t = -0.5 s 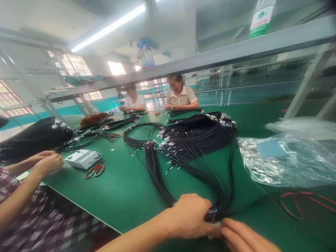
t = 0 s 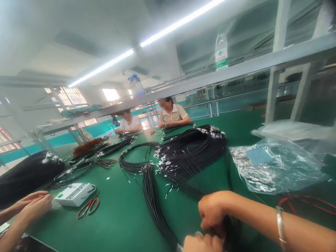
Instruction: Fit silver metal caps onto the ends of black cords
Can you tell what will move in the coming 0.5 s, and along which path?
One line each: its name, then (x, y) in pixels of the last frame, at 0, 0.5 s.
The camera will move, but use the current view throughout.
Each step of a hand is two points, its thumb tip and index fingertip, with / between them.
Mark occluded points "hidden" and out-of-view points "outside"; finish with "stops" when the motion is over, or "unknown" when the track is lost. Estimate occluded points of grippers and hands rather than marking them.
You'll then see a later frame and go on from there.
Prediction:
bundle of black cords with silver tips: (200, 244) outside
small roll of clear wrapping film: (211, 234) (215, 240)
left hand: outside/(217, 250) (213, 251)/outside
right hand: (207, 226)/(216, 231) (218, 242)/(221, 246)

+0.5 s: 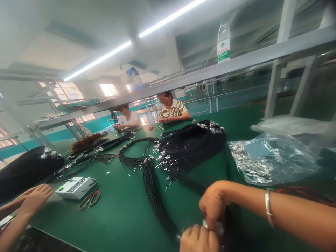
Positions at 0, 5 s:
bundle of black cords with silver tips: (197, 239) (211, 249)
left hand: (210, 237)/(210, 242) outside

